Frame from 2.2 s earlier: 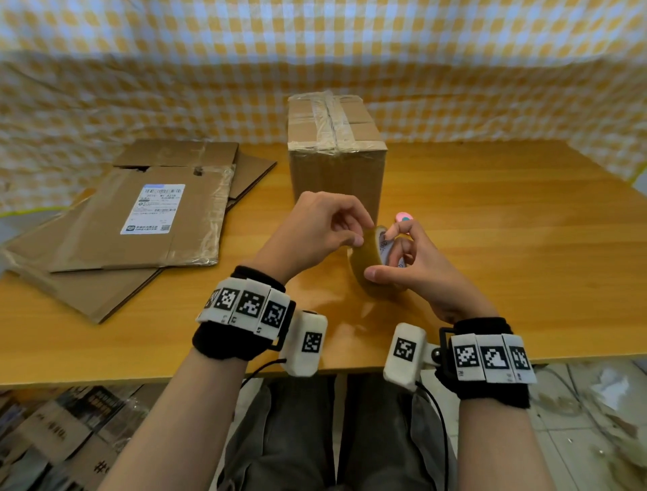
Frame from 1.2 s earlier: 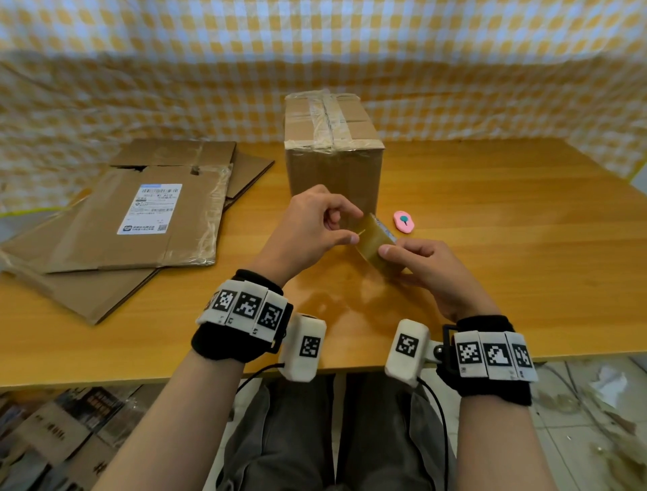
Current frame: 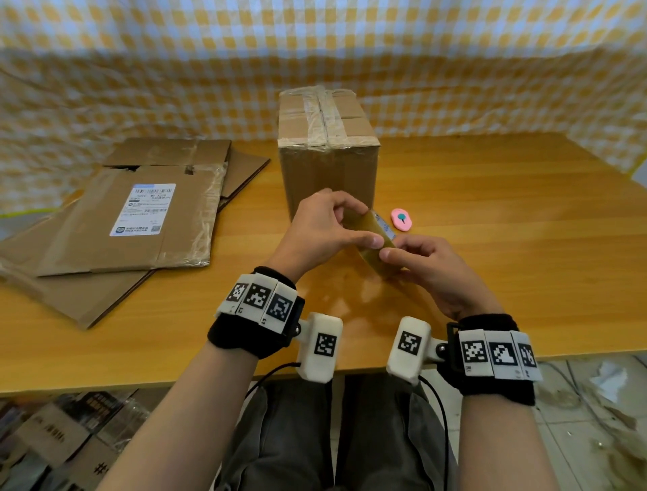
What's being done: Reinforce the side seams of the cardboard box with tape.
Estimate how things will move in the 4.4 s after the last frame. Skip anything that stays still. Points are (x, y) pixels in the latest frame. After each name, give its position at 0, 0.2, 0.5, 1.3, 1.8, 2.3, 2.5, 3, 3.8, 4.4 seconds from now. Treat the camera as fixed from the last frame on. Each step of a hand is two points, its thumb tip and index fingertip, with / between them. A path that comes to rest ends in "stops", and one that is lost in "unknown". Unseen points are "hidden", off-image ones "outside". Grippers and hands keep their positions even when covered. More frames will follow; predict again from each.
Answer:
left hand: (384, 236)/(368, 206) (388, 236)/(372, 210) (382, 235)/(369, 222) (381, 240)/(366, 222) (382, 240)/(369, 209) (379, 242)/(370, 216) (384, 237)/(373, 216) (382, 239)/(371, 208) (365, 218)/(367, 214) (367, 210)/(365, 213)
right hand: (379, 252)/(380, 257) (382, 251)/(378, 257) (382, 252)/(381, 258) (379, 256)/(379, 264) (378, 257)/(380, 265) (375, 258)/(380, 266) (380, 253)/(382, 261) (375, 254)/(381, 265) (374, 258)/(383, 271) (374, 261)/(382, 272)

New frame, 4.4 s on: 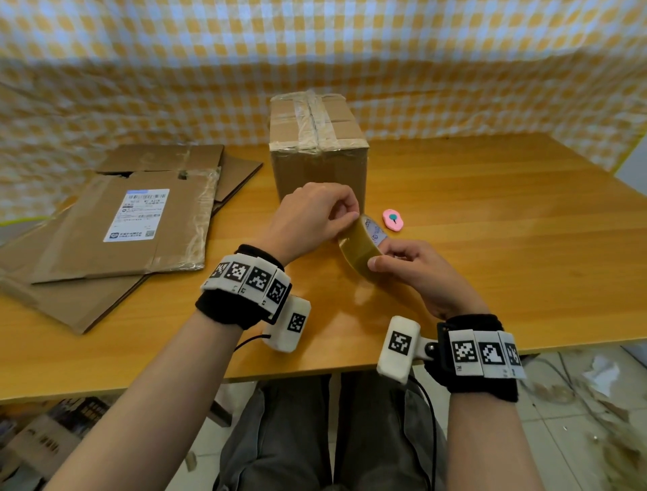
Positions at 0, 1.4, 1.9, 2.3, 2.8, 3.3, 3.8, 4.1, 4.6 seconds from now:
roll of brown packing tape: (363, 246) (368, 247) (380, 215) (395, 186) (399, 145) (390, 151) (397, 149) (394, 147) (389, 146)
left hand: (358, 211)/(356, 214) (327, 202)/(324, 210) (305, 184)/(303, 192) (261, 145)/(260, 152) (263, 140)/(260, 151) (255, 147)/(252, 157) (267, 148)/(245, 139) (293, 134)/(273, 119) (292, 142)/(270, 126)
right hand: (366, 260)/(374, 270) (371, 214)/(385, 254) (378, 201)/(401, 218) (374, 166)/(403, 182) (372, 138)/(403, 139) (355, 141)/(394, 145) (368, 134)/(400, 139) (364, 134)/(398, 138) (356, 134)/(387, 139)

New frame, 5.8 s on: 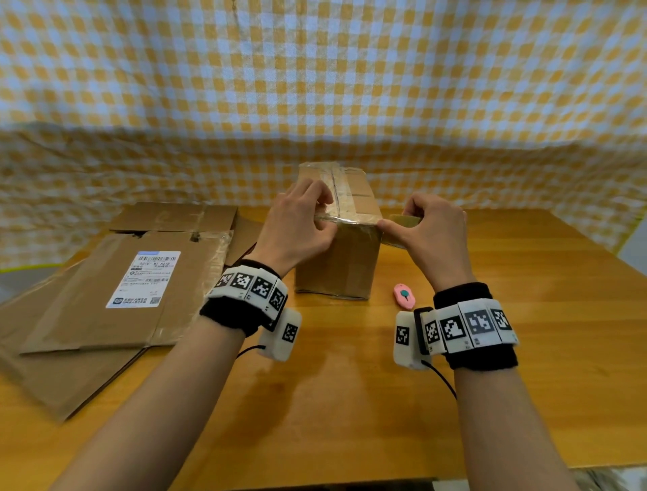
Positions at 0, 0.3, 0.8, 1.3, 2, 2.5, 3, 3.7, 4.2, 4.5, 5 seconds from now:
roll of brown packing tape: (406, 231) (404, 229) (409, 229) (409, 227) (430, 225) (424, 231) (423, 229) (424, 229) (418, 227) (419, 227) (419, 234)
small pink cutter: (403, 297) (403, 297) (403, 297) (403, 297) (403, 297) (403, 297) (413, 296) (432, 223) (411, 220) (404, 222) (425, 297)
left hand: (328, 222)/(331, 205) (351, 236)/(324, 212) (318, 217)/(323, 210) (367, 231)/(363, 205) (402, 242)/(401, 206) (402, 240)/(402, 208) (403, 241)/(401, 209) (405, 241)/(395, 202) (401, 239)/(398, 210) (402, 235)/(399, 211) (405, 241)/(401, 209)
right hand: (375, 217)/(407, 225) (372, 217)/(405, 225) (381, 217)/(412, 223) (380, 216)/(412, 221) (409, 216)/(433, 212) (435, 274)/(417, 275) (407, 300)/(403, 294) (434, 225)/(423, 217) (408, 215)/(414, 218) (404, 214)/(410, 218) (425, 300)/(427, 300)

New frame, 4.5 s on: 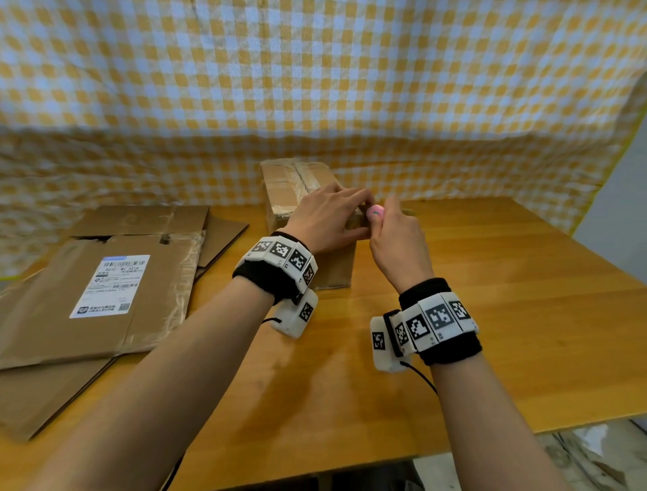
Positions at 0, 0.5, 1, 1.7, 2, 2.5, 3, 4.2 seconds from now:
taped cardboard box: (308, 223) (309, 224) (311, 224) (311, 223) (312, 222) (308, 222) (308, 222) (338, 184)
roll of brown packing tape: (387, 217) (388, 224) (390, 224) (429, 268) stops
small pink cutter: (375, 214) (399, 286) (394, 295) stops
left hand: (374, 226)/(370, 204) (377, 232)/(372, 201) (377, 232)/(370, 202) (377, 219)/(367, 194) (372, 244)/(365, 188) (284, 213)/(290, 210) (309, 220)/(283, 213) (284, 183)/(290, 164)
right hand: (374, 205)/(380, 209) (399, 288)/(401, 289) (387, 207)/(386, 215) (417, 276)/(435, 270) (380, 209)/(379, 201) (355, 216)/(351, 210) (325, 220)/(349, 211) (373, 189)/(380, 189)

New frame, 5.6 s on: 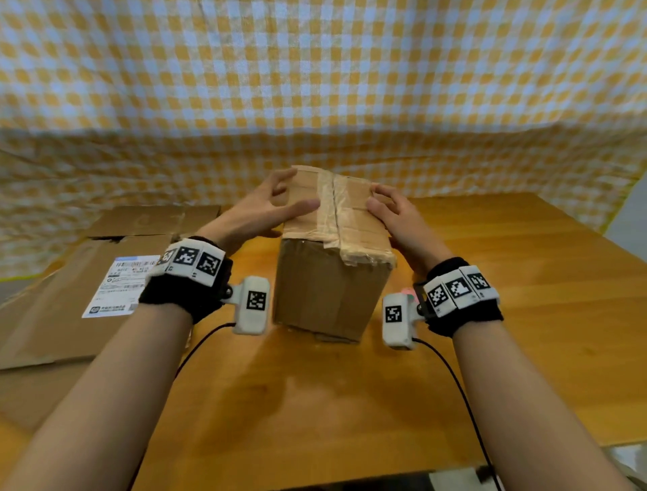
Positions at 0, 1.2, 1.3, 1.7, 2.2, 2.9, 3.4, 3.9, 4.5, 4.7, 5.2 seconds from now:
taped cardboard box: (334, 253) (313, 223) (313, 223) (313, 223) (313, 223) (313, 223) (313, 223) (313, 223) (313, 223) (313, 223) (319, 217)
roll of brown packing tape: hidden (413, 247) (412, 247) (420, 259) (432, 264) (424, 274) (428, 270) (458, 235) (401, 211) (396, 209) (385, 213)
left hand: (317, 199)/(301, 172) (389, 243)/(387, 199) (403, 251)/(398, 206) (394, 248)/(402, 240) (396, 243)/(402, 236) (394, 240)/(396, 245) (411, 240)/(402, 236) (305, 154)/(306, 156) (265, 208)/(257, 207) (266, 201)/(261, 205) (273, 197)/(275, 206)
right hand: (367, 195)/(368, 185) (424, 268)/(425, 256) (422, 270)/(424, 257) (423, 281)/(432, 270) (420, 265)/(425, 259) (409, 272)/(413, 267) (414, 259)/(416, 266) (438, 200)/(461, 227) (384, 205)/(414, 210) (378, 201)/(407, 206) (369, 196)/(396, 205)

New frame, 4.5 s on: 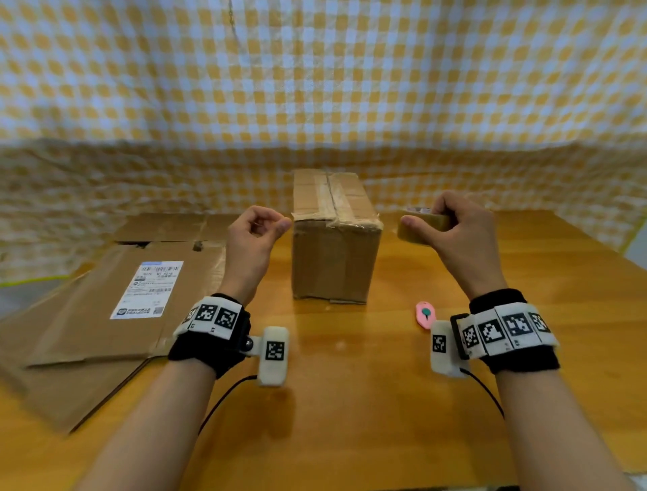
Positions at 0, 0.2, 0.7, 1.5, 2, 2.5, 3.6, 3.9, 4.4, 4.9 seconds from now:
taped cardboard box: (334, 235) (334, 235) (338, 229) stops
roll of brown packing tape: (425, 227) (419, 225) (408, 229) (407, 228) (406, 229) (410, 231) (410, 232) (409, 232) (404, 231) (401, 232)
small pink cutter: (426, 315) (426, 315) (426, 315) (426, 315) (426, 315) (426, 315) (442, 286) (447, 227) (408, 214) (398, 221)
left hand: (288, 219)/(281, 218) (289, 212)/(284, 216) (295, 209)/(295, 217) (330, 213)/(333, 199) (303, 218)/(316, 200) (401, 229)/(405, 196) (403, 237)/(395, 210) (404, 237)/(396, 208) (406, 236)/(395, 193) (399, 230)/(394, 196)
right hand: (404, 220)/(434, 226) (398, 215)/(427, 221) (389, 211)/(415, 219) (388, 209)/(417, 219) (403, 205)/(416, 224) (407, 207)/(416, 225) (439, 283)/(438, 272) (451, 233)/(427, 220) (407, 207)/(408, 205) (401, 221)/(401, 212)

